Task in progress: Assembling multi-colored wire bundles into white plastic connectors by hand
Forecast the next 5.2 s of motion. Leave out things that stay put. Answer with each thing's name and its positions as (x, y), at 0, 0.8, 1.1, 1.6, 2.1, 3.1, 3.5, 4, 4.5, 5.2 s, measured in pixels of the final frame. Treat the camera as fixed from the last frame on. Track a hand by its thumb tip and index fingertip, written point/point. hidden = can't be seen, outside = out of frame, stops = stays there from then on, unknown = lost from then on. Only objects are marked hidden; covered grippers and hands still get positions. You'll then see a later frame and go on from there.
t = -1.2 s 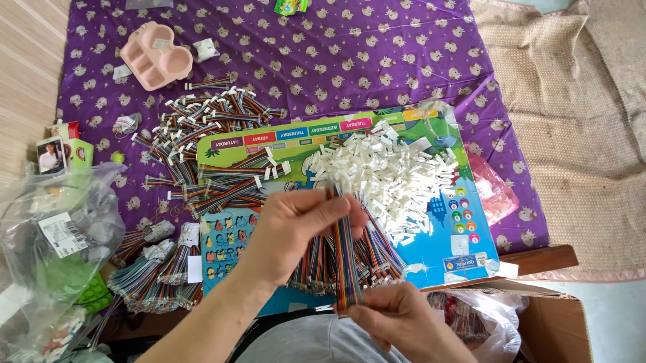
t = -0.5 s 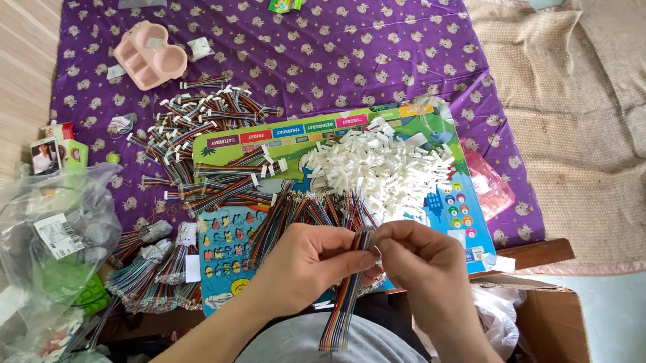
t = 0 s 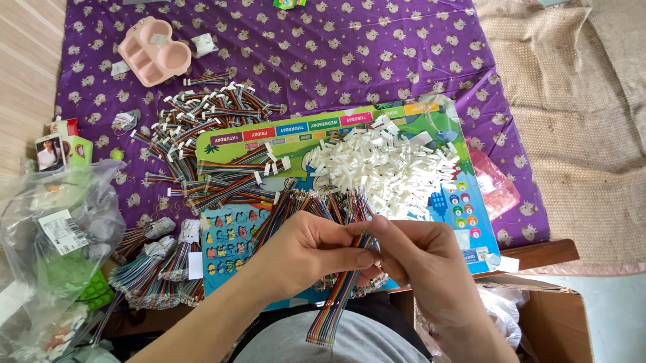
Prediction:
multicolored ribbon wire bundle: (341, 289) (333, 292) (321, 298) (311, 282) (293, 286) (279, 317) (276, 310) (276, 309) (270, 310) (277, 313)
white plastic connector: hidden hidden hidden hidden (364, 247) (347, 286) (349, 291) (351, 292) (343, 292) (342, 281)
white plastic connector: hidden hidden hidden hidden (369, 266) (377, 308) (382, 312) (388, 316) (385, 303) (382, 287)
left hand: (371, 258)/(367, 274) (361, 263)/(371, 263) (358, 264)/(359, 272) (354, 243)/(363, 255) (340, 261)/(339, 277) (335, 308)/(329, 322) (333, 307)/(325, 321) (334, 307)/(322, 320) (329, 308)/(314, 321) (337, 299)/(328, 313)
right hand: (374, 220)/(347, 228) (367, 221)/(354, 241) (364, 225)/(333, 235) (361, 220)/(338, 221) (363, 249)/(346, 229) (352, 289)/(347, 283) (352, 293)/(344, 286) (354, 294)/(349, 286) (345, 291)/(345, 289) (341, 287)/(345, 284)

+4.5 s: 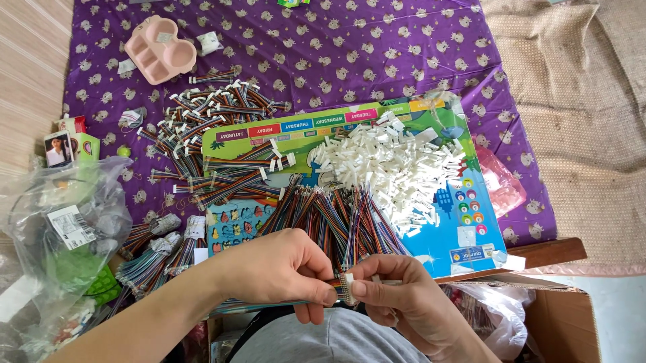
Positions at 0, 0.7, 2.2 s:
multicolored ribbon wire bundle: (277, 304) (283, 306) (248, 220)
white plastic connector: (349, 286) (348, 276) (298, 208)
white plastic connector: (392, 298) (388, 282) hidden
left hand: (336, 302)/(321, 314) (343, 293)/(334, 307) (292, 217)/(286, 225)
right hand: (352, 286)/(351, 284) (347, 282)/(351, 279) (364, 238)/(362, 238)

